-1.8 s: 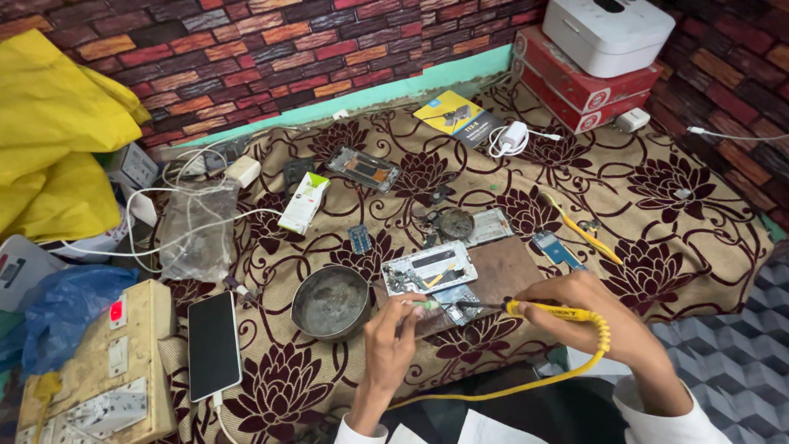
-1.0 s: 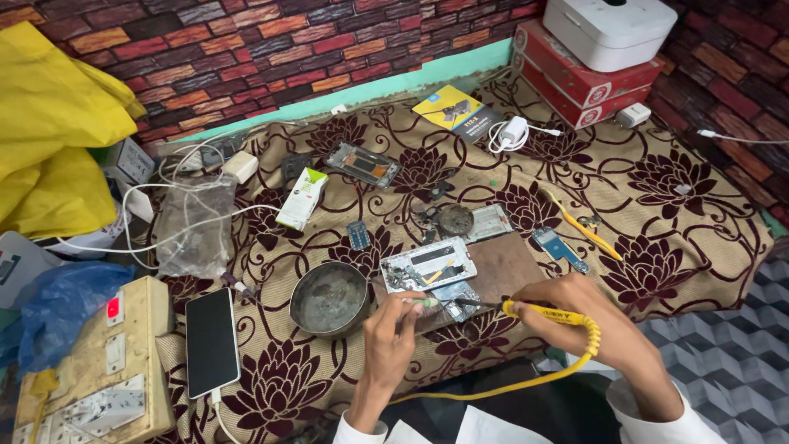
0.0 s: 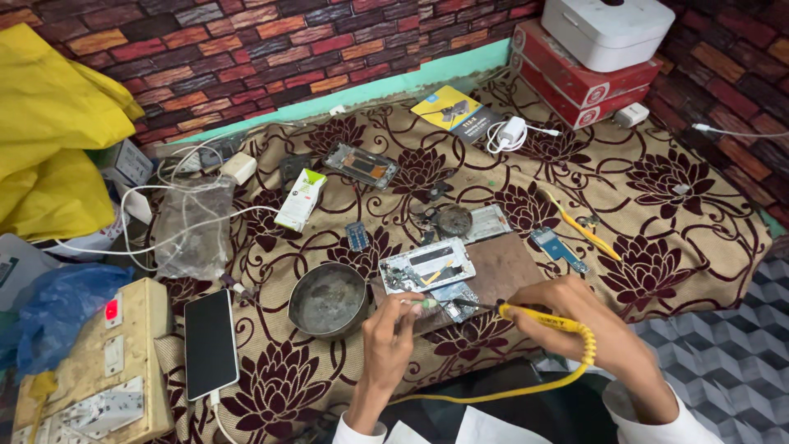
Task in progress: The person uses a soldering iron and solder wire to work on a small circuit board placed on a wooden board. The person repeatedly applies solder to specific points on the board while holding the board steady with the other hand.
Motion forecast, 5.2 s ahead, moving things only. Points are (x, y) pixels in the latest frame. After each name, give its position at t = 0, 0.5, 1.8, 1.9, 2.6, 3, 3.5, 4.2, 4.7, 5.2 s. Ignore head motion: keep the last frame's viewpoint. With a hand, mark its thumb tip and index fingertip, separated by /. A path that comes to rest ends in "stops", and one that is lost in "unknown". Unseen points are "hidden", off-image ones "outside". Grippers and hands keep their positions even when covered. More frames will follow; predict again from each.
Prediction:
right hand: (514, 317)/(512, 308) (519, 318)/(516, 315) (518, 296)/(541, 313) (520, 304)/(525, 308) (522, 308)/(520, 305) (524, 321)/(514, 302) (514, 310)/(513, 300) (523, 310)/(513, 298) (522, 301)/(530, 310) (530, 318)/(526, 300)

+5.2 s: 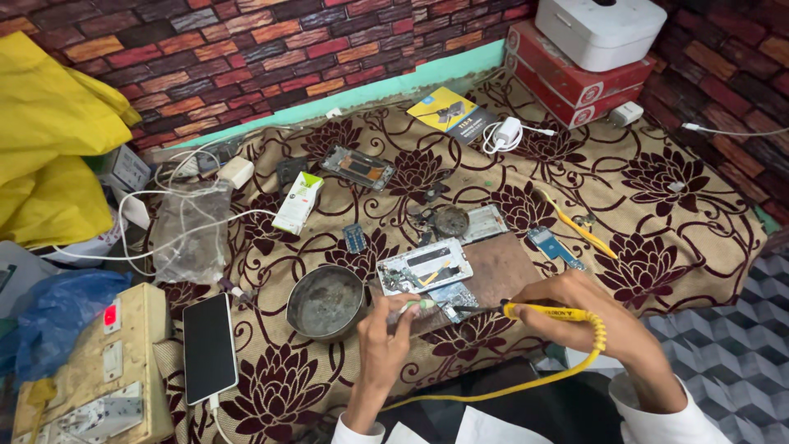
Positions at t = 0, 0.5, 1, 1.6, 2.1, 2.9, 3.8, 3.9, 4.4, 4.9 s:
right hand: (526, 316)/(522, 298) (521, 316)/(517, 302) (520, 315)/(514, 301) (519, 320)/(516, 301) (514, 301)/(531, 315) (521, 311)/(514, 302) (522, 327)/(511, 304) (524, 328)/(512, 307) (514, 304)/(519, 306) (520, 308)/(521, 304)

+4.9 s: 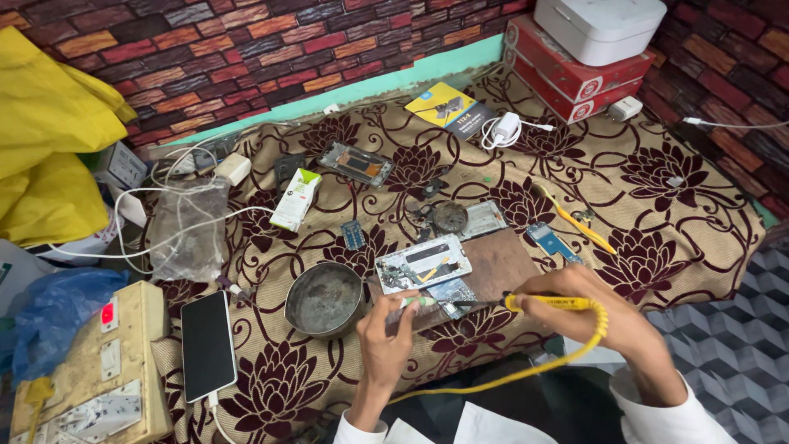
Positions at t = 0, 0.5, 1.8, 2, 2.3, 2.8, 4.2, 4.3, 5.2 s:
yellow soldering iron: (531, 302) (531, 303) (528, 304) (531, 302) (528, 305) (526, 303) (527, 314) (526, 315) (530, 321)
right hand: (521, 304)/(522, 300) (523, 305)/(514, 294) (521, 308)/(520, 301) (512, 305)/(529, 307) (519, 312)/(513, 299) (515, 301)/(536, 309) (523, 325)/(513, 309) (520, 325)/(512, 308) (525, 335)/(516, 316)

